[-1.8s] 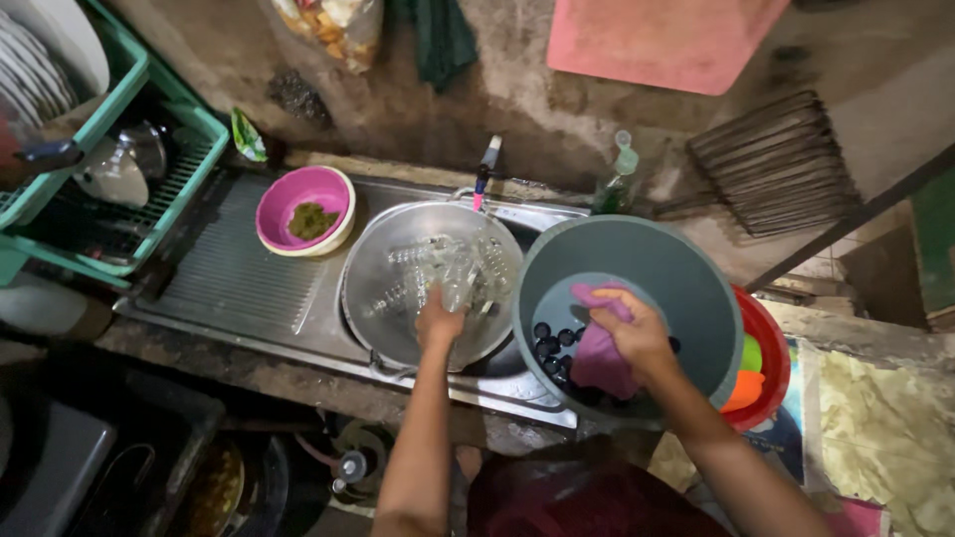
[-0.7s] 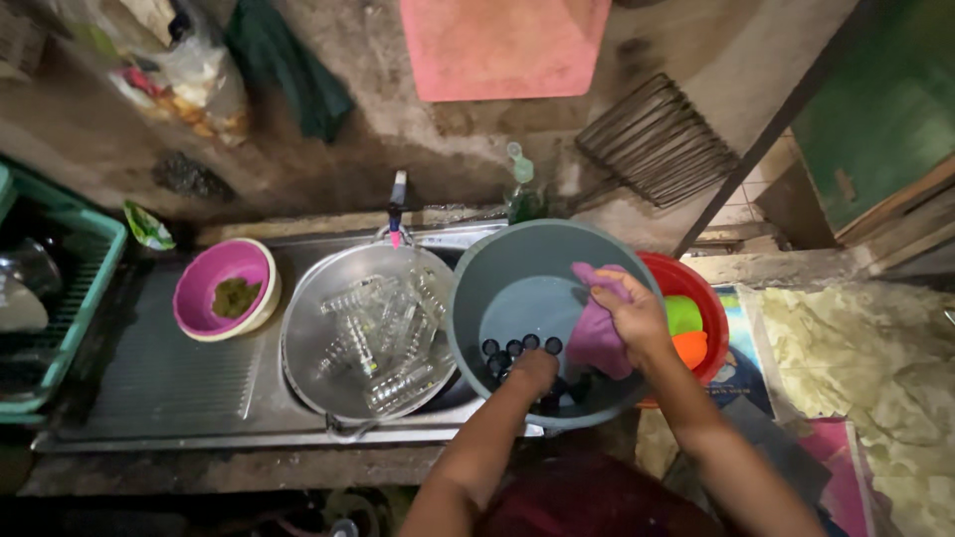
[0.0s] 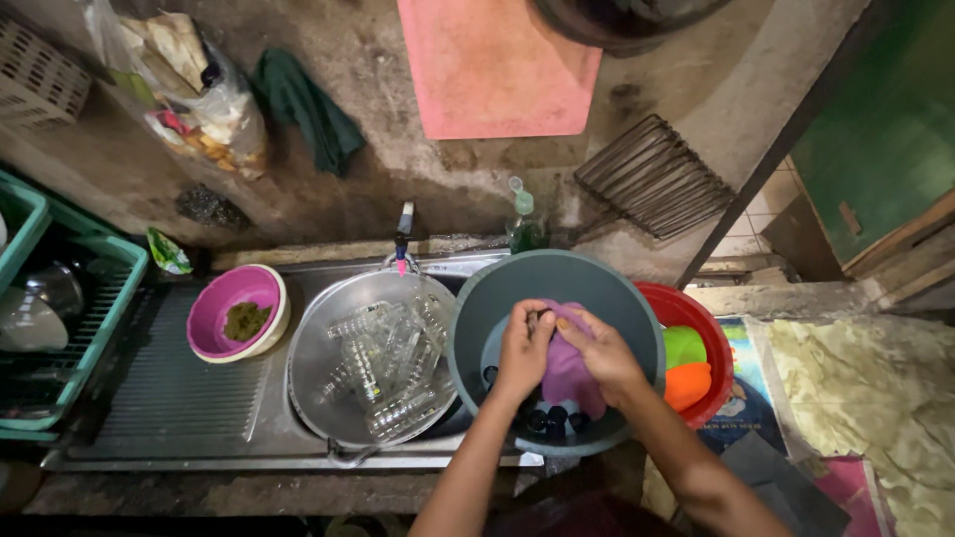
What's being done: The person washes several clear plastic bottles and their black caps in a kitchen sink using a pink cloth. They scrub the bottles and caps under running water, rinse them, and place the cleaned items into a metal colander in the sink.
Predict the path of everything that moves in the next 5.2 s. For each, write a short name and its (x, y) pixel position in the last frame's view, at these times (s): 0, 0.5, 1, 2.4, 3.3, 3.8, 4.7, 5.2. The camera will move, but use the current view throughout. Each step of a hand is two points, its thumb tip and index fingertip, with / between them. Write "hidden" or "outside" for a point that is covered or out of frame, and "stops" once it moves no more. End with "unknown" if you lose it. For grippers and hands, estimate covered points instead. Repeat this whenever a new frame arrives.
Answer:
pink cloth: (569, 362) (568, 336) (560, 308) (540, 347) (529, 341) (577, 349) (605, 356) (584, 350)
black bottle cap: (537, 318) hidden hidden hidden (406, 336) (417, 328) stops
left hand: (549, 316)/(544, 311) (549, 307)/(541, 313) (540, 304)/(546, 301) (530, 339)/(531, 343) (413, 352)/(416, 346) (523, 411)/(528, 399) (520, 390)/(511, 386) (560, 336)/(564, 323)
right hand: (566, 322)/(554, 312) (553, 341)/(546, 322) (564, 345)/(542, 325) (553, 287)/(543, 283) (527, 305)/(510, 308) (581, 312)/(563, 315) (610, 319)/(588, 320) (586, 318)/(584, 300)

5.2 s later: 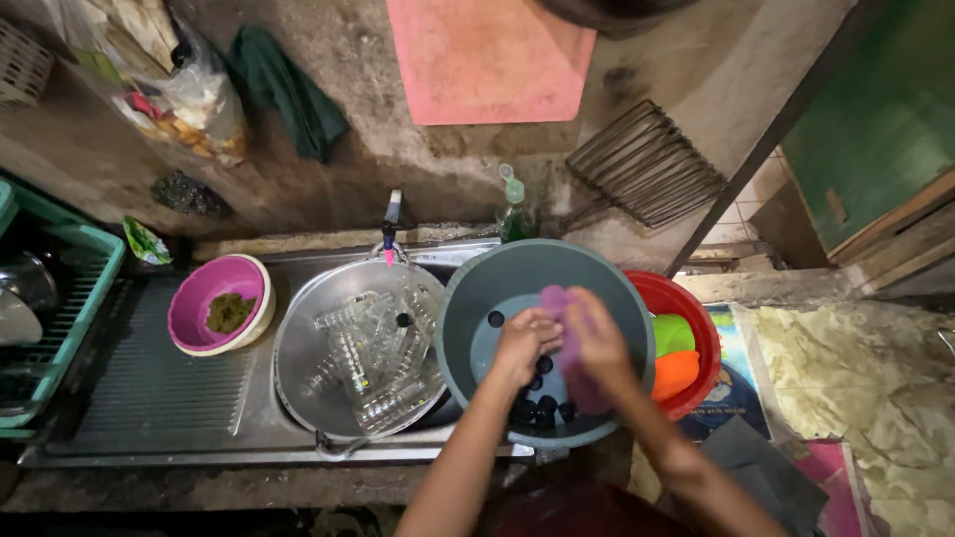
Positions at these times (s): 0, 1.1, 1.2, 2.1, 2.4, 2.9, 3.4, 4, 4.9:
pink cloth: (571, 343) (570, 355) (575, 360) (551, 355) (544, 353) (557, 331) (604, 342) (591, 339) (574, 324)
black bottle cap: hidden (556, 306) (560, 311) (519, 307) (419, 341) (371, 317) stops
black bottle cap: hidden hidden hidden hidden hidden hidden hidden (530, 379) (549, 300)
left hand: (548, 327)/(553, 314) (561, 309)/(553, 291) (565, 320)/(556, 293) (515, 310)/(523, 298) (423, 339)/(418, 334) (443, 328)/(442, 314) (529, 415)/(532, 398) (533, 386)/(527, 380) (550, 290)/(556, 284)
right hand: (574, 310)/(572, 292) (570, 304)/(567, 291) (573, 301)/(566, 291) (559, 324)/(545, 314) (554, 312)/(536, 309) (575, 294)/(559, 286) (624, 307)/(605, 300) (604, 302)/(589, 297) (562, 289)/(567, 278)

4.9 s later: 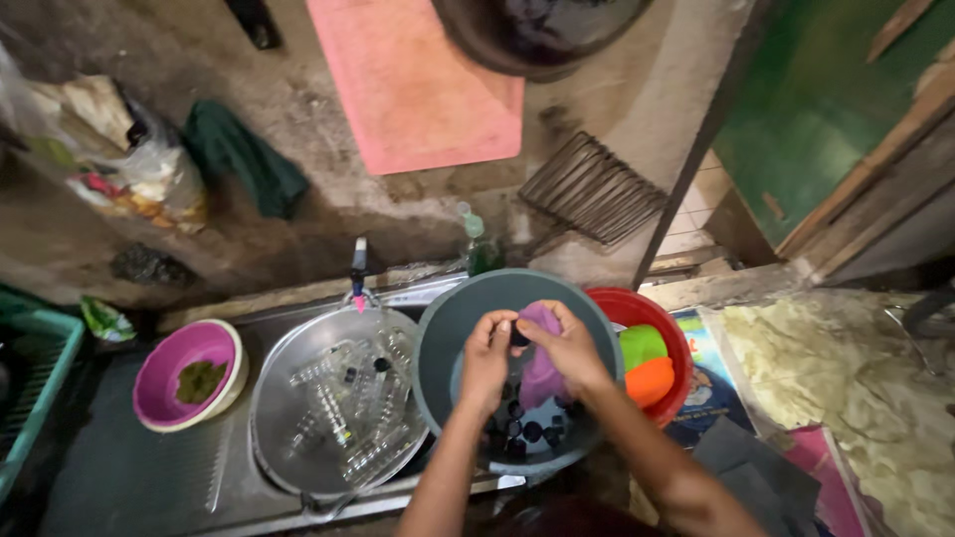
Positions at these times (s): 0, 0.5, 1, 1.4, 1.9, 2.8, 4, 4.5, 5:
pink cloth: (542, 355) (526, 353) (540, 358) (463, 349) (368, 381) (129, 474) (138, 456) (164, 416) (316, 330)
black bottle cap: (518, 334) (465, 344) (420, 352) (355, 356) stops
left hand: (514, 325)/(519, 318) (505, 320)/(517, 335) (419, 353)/(412, 346) (395, 363)/(419, 351) (354, 370)/(346, 351) (77, 492)/(111, 482) (114, 454)/(130, 452) (144, 441)/(139, 421) (273, 346)/(288, 324)
right hand: (526, 322)/(529, 311) (517, 357)/(519, 335) (549, 314)/(537, 315) (492, 301)/(472, 310) (377, 356)/(368, 345) (113, 476)/(117, 460) (106, 457)/(127, 450) (148, 374)/(141, 378) (332, 292)/(338, 273)

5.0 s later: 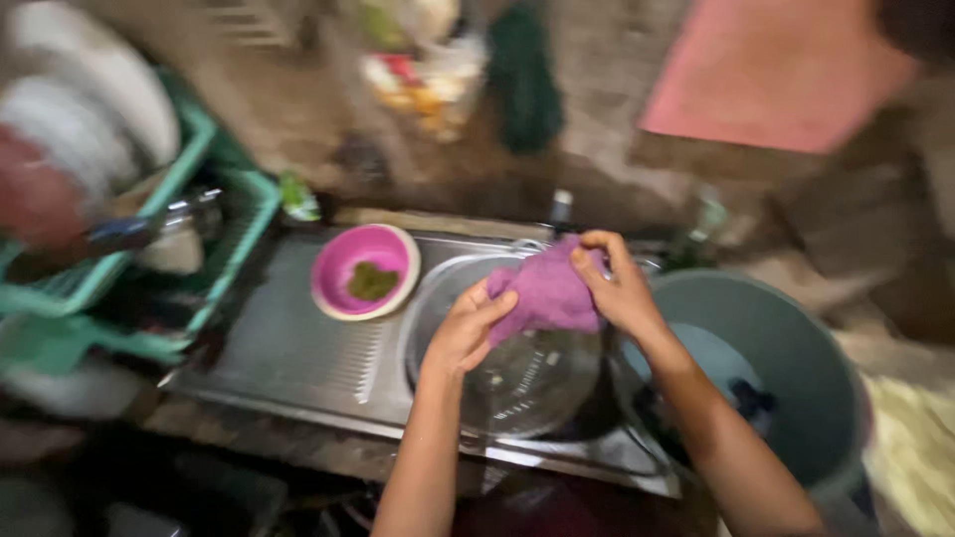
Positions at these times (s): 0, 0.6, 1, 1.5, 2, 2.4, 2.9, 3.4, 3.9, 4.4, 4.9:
pink cloth: (549, 289) (769, 353) (755, 380) (767, 406) (773, 351) (749, 350) (767, 377) (746, 410) (765, 413) (745, 386) (764, 391)
black bottle cap: hidden hidden hidden hidden hidden hidden (776, 346) (754, 351) (786, 363) (607, 350) (594, 377)
left hand: (513, 295)/(523, 274) (763, 341)/(782, 337) (716, 338)/(698, 356) (657, 393)/(647, 378) (713, 350)/(717, 337) (758, 368)/(756, 354) (747, 341)/(757, 328) (748, 366)/(750, 339) (766, 377)/(783, 343) (616, 362)/(608, 342) (650, 381)/(651, 369)
right hand: (573, 254)/(583, 235) (763, 344)/(779, 336) (794, 382)/(778, 372) (763, 386)/(748, 381) (773, 350)/(757, 337) (772, 329)/(756, 328) (798, 331)/(764, 325) (766, 375)/(737, 366) (787, 369)/(762, 356) (741, 364)/(736, 347) (760, 367)/(749, 359)

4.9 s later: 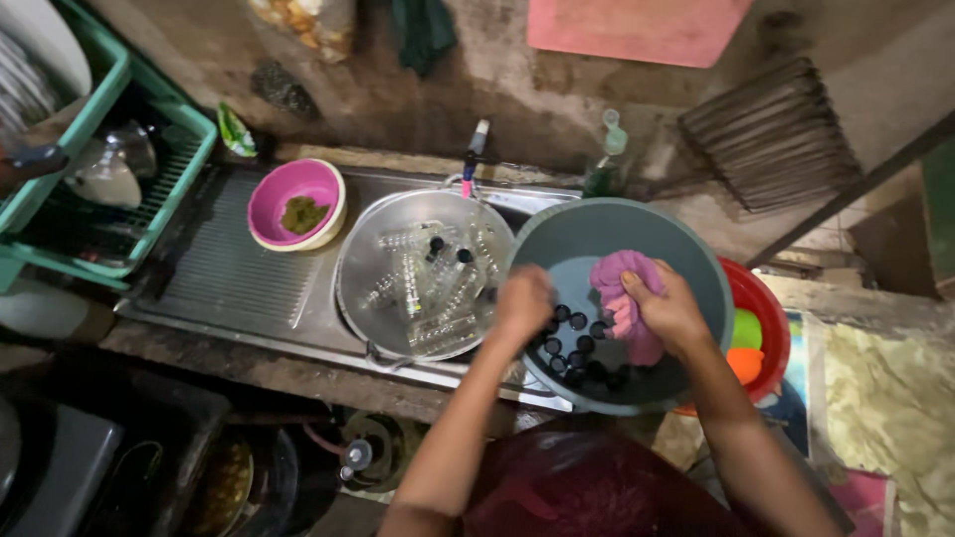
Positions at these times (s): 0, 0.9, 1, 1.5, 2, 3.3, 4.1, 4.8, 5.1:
pink cloth: (628, 298) (648, 305) (640, 275) (651, 281) (627, 294) (561, 265) (595, 279) (695, 306) (692, 314)
black bottle cap: hidden hidden hidden hidden (590, 270) (559, 245) (502, 258) (463, 267) (463, 267)
left hand: (542, 297)/(546, 286) (623, 298)/(621, 281) (634, 295)/(640, 276) (640, 300)/(642, 289) (599, 278)/(597, 257) (556, 256)/(567, 246) (473, 268)/(471, 252) (588, 376)/(581, 364) (577, 307)/(583, 299)
right hand: (624, 276)/(620, 270) (646, 294)/(646, 278) (634, 286)/(650, 259) (663, 249)/(650, 267) (621, 269)/(614, 264) (573, 280)/(553, 259) (600, 254)/(607, 236) (705, 284)/(704, 268) (701, 289)/(702, 275)

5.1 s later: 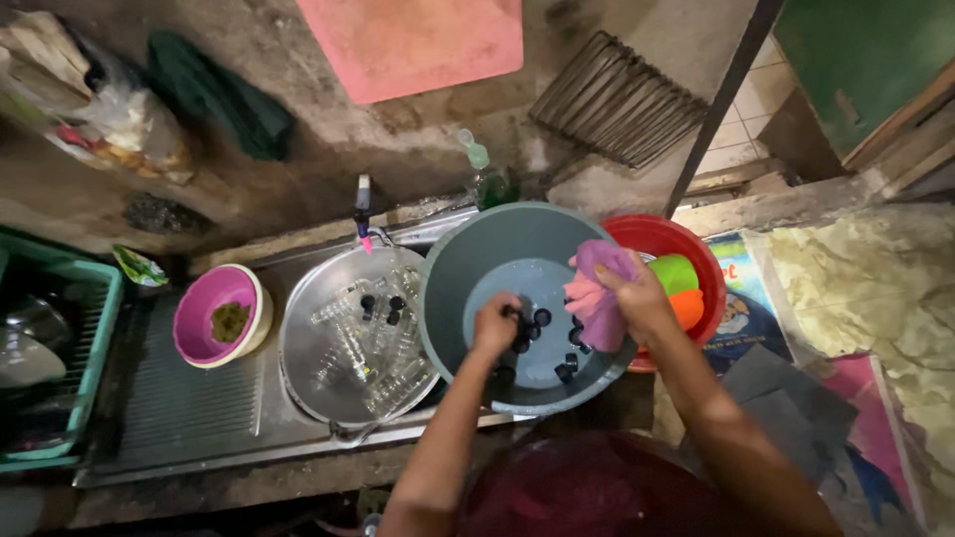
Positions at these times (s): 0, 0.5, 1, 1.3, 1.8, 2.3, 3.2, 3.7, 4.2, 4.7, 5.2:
pink cloth: (600, 292) (527, 288) (538, 297) (542, 300) (539, 292) (529, 304) (516, 304) (556, 301) (588, 302) (530, 287) (551, 317)
black bottle cap: (509, 312) (510, 296) (513, 274) (513, 271) hidden hidden (376, 350) (428, 335) hidden hidden hidden
left hand: (516, 313)/(519, 303) (531, 290)/(531, 285) (502, 266)/(515, 262) (505, 264)/(517, 258) (494, 265)/(513, 283) (501, 276)/(513, 265) (381, 348)/(376, 346) (516, 335)/(517, 321) (518, 330)/(515, 326) (537, 291)/(517, 259) (524, 280)/(521, 257)
right hand: (599, 268)/(597, 254) (531, 269)/(529, 265) (525, 275)/(526, 262) (527, 284)/(522, 267) (516, 309)/(511, 278) (516, 292)/(510, 275) (515, 278)/(499, 263) (559, 273)/(546, 257) (592, 275)/(582, 257) (532, 279)/(528, 269) (550, 259)/(535, 257)

